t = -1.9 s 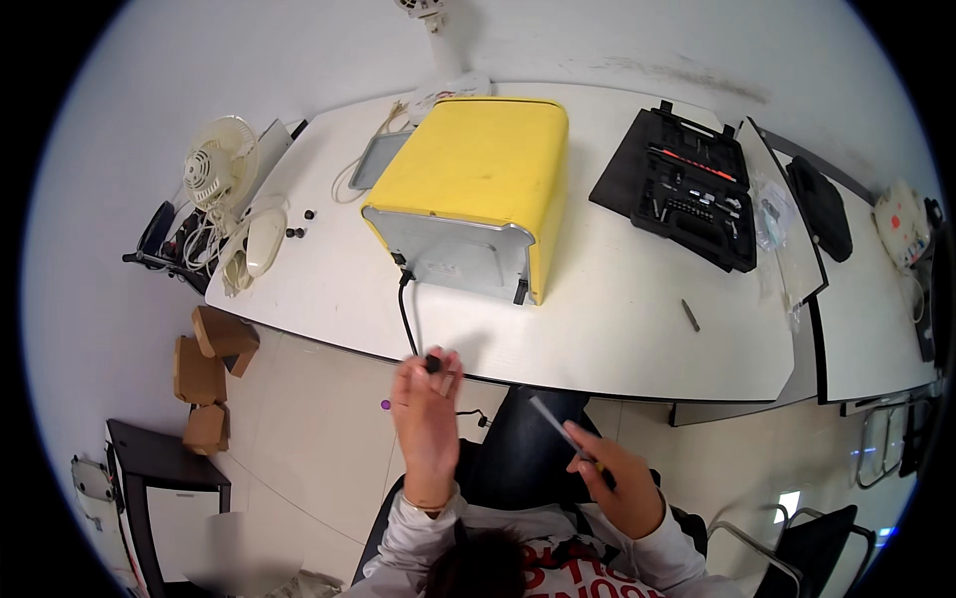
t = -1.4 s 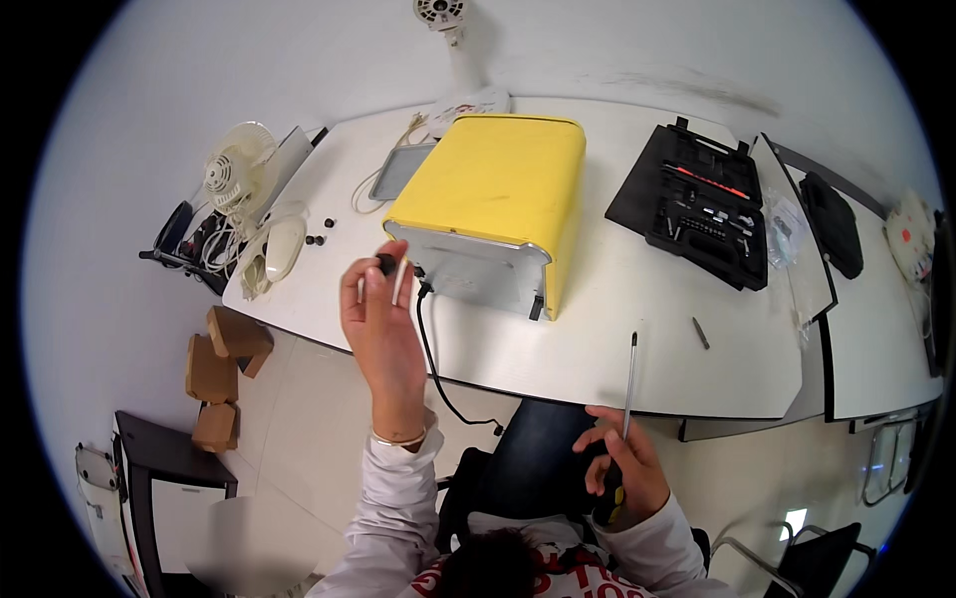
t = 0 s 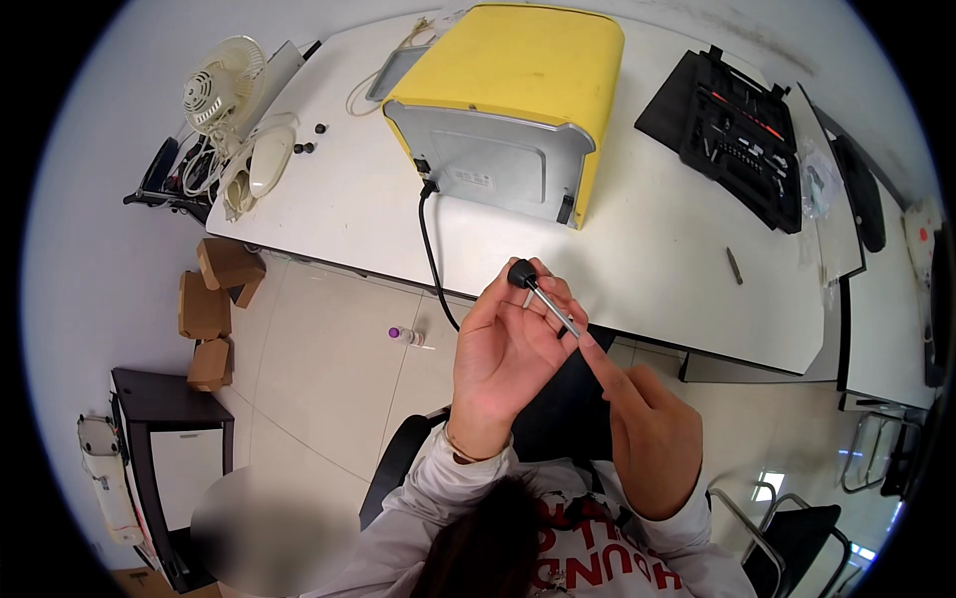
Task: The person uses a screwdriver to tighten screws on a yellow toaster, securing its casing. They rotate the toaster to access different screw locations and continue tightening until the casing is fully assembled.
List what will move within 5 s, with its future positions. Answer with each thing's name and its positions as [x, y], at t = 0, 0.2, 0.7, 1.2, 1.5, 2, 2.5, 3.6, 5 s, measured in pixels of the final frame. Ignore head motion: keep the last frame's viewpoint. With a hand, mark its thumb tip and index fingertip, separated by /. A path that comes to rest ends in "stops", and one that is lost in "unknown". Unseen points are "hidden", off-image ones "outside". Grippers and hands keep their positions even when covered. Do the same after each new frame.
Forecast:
black and yellow screwdriver: [580, 336] [579, 337] [577, 333] [601, 368] [593, 373] [585, 389] [578, 392] [581, 394] [565, 365]
small black rubber foot: [521, 274] [524, 277] [527, 279] [520, 281] [523, 279] [513, 276] [513, 277] [503, 272] [495, 278]
left hand: [508, 271]/[522, 265] [503, 273]/[520, 270] [508, 274]/[521, 273] [501, 276]/[513, 276] [501, 272]/[516, 271] [485, 269]/[515, 262] [484, 266]/[509, 263] [478, 269]/[493, 258] [483, 278]/[487, 254]
right hand: [623, 405]/[591, 341] [626, 404]/[591, 344] [625, 396]/[590, 343] [613, 395]/[607, 342] [592, 400]/[595, 354] [578, 406]/[578, 357] [572, 404]/[568, 358] [577, 407]/[575, 354] [586, 413]/[578, 367]

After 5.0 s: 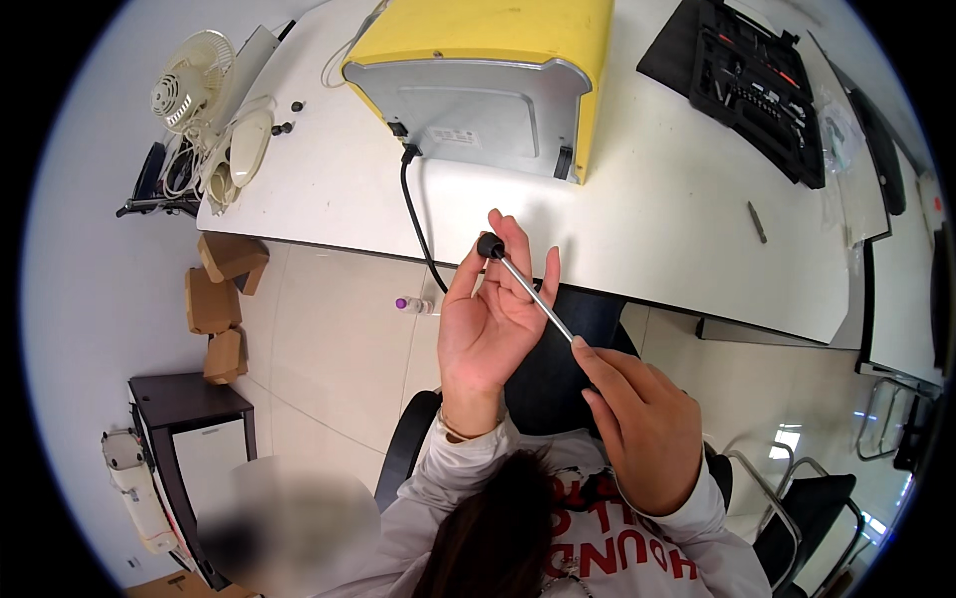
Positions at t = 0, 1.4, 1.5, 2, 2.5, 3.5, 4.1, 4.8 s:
black and yellow screwdriver: [574, 341] [582, 368] [582, 368] [560, 347] [556, 336] [551, 329] [549, 325] [555, 322]
small black rubber foot: [490, 245] [484, 231] [505, 221] [544, 179] [558, 169] [561, 160] [553, 157] [560, 150]
left hand: [477, 246]/[479, 220] [458, 228]/[482, 217] [469, 213]/[499, 206] [530, 156]/[536, 176] [550, 151]/[547, 168] [552, 145]/[537, 172] [537, 162]/[530, 176] [553, 255]/[583, 273]
right hand: [599, 393]/[588, 344] [581, 388]/[576, 336] [576, 388]/[577, 333] [555, 365]/[564, 303] [553, 354]/[559, 291] [546, 347]/[556, 283] [547, 343]/[552, 281] [560, 337]/[560, 297]

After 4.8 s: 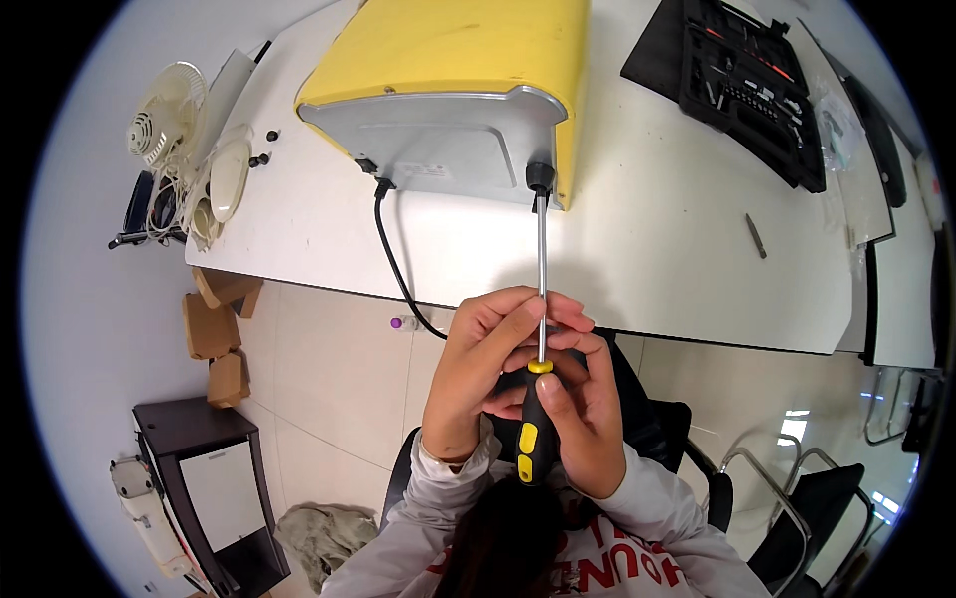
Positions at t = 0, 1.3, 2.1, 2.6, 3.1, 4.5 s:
black and yellow screwdriver: [541, 363] [621, 321] [713, 310] [726, 277] [720, 280] [721, 257]
small black rubber foot: [539, 176] [557, 162] [655, 161] [649, 136] [651, 136] [640, 119]
left hand: [536, 295]/[570, 309] [373, 98]/[340, 48] [444, 122]/[414, 62] stops
right hand: [546, 380]/[546, 336] [648, 403]/[637, 353] [714, 381]/[743, 353] [736, 351]/[764, 329] [721, 360]/[770, 324] [736, 336]/[776, 304]

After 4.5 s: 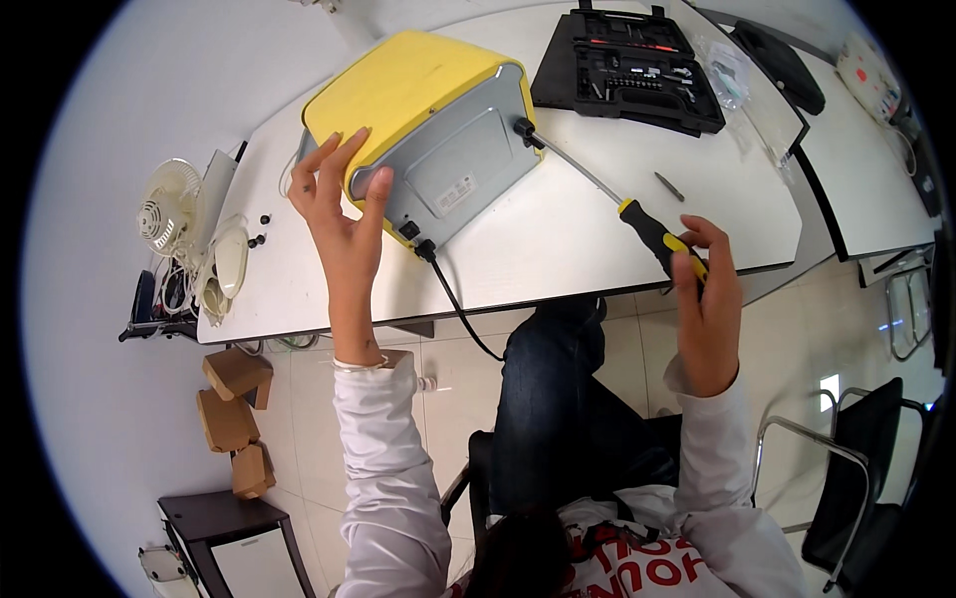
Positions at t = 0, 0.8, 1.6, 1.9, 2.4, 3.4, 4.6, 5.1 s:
right hand: [666, 262]/[694, 224] [679, 262]/[694, 226] [691, 244]/[688, 229] [685, 245]/[685, 227] [647, 289]/[674, 240] [663, 281]/[684, 228] [670, 268]/[688, 217] [657, 287]/[679, 226]

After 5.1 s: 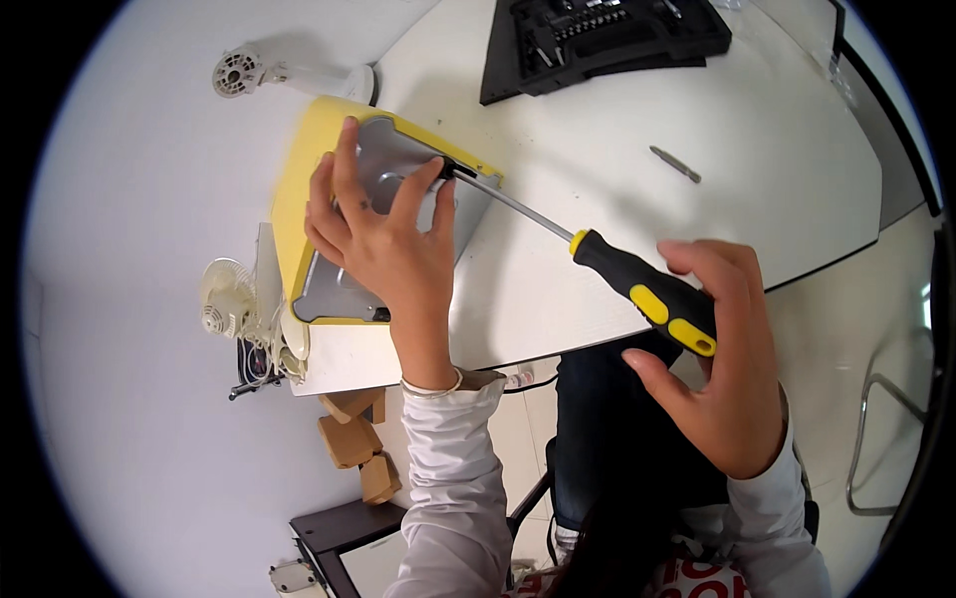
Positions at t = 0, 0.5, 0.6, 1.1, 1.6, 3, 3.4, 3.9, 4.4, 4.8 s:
black and yellow screwdriver: [580, 242] [596, 247] [605, 245] [642, 236] [693, 249] [673, 245] [703, 330] [682, 421] [671, 448] [692, 448]
small black rubber foot: [445, 167] [457, 172] [457, 172] [449, 168] hidden hidden hidden hidden [549, 438] [537, 436]
left hand: [443, 188]/[437, 172] [452, 193]/[449, 180] [452, 194]/[450, 181] [453, 178]/[449, 184] [443, 187]/[446, 189] [460, 177]/[459, 192] [489, 288]/[481, 257] [521, 418]/[508, 393] [546, 448]/[549, 425] [531, 441]/[534, 425]
right hand: [656, 340]/[670, 256] [676, 327]/[677, 270] [682, 322]/[685, 269] [696, 311]/[725, 263] [710, 327]/[743, 266] [736, 320]/[730, 276] [771, 420]/[763, 350] [757, 449]/[746, 419] [738, 460]/[727, 439] [757, 471]/[749, 423]

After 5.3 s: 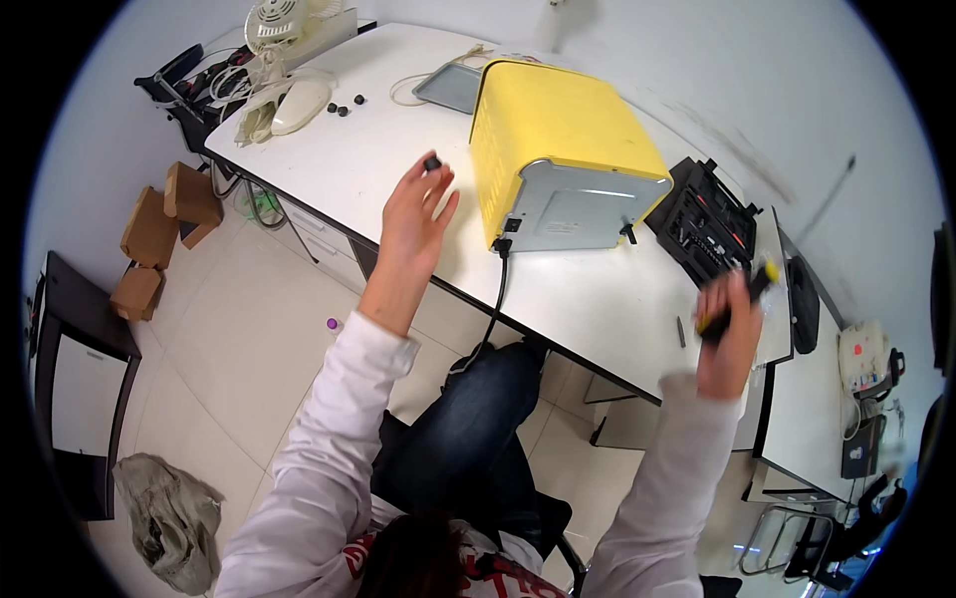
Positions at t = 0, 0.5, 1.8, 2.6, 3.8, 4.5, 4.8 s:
yellow toaster oven: [565, 157] [570, 163] [575, 169] [564, 159] [577, 173] [587, 185] [579, 190]
black and yellow screwdriver: [771, 272] [689, 152] [664, 226] [701, 152] [724, 159] [733, 173] [720, 161]
small black rubber foot: [432, 163] [461, 96] [581, 121] [576, 119] [569, 168] [597, 211] [584, 207]
left hand: [435, 173]/[431, 157] [468, 104]/[456, 86] [572, 126]/[586, 113] [565, 124]/[573, 106] [556, 186]/[554, 156] [578, 222]/[586, 191] [563, 220]/[572, 191]
right hand: [734, 273]/[721, 277] [667, 165]/[671, 177] [637, 241]/[641, 246] [683, 162]/[679, 162] [705, 175]/[697, 162] [715, 190]/[709, 174] [704, 181]/[697, 167]

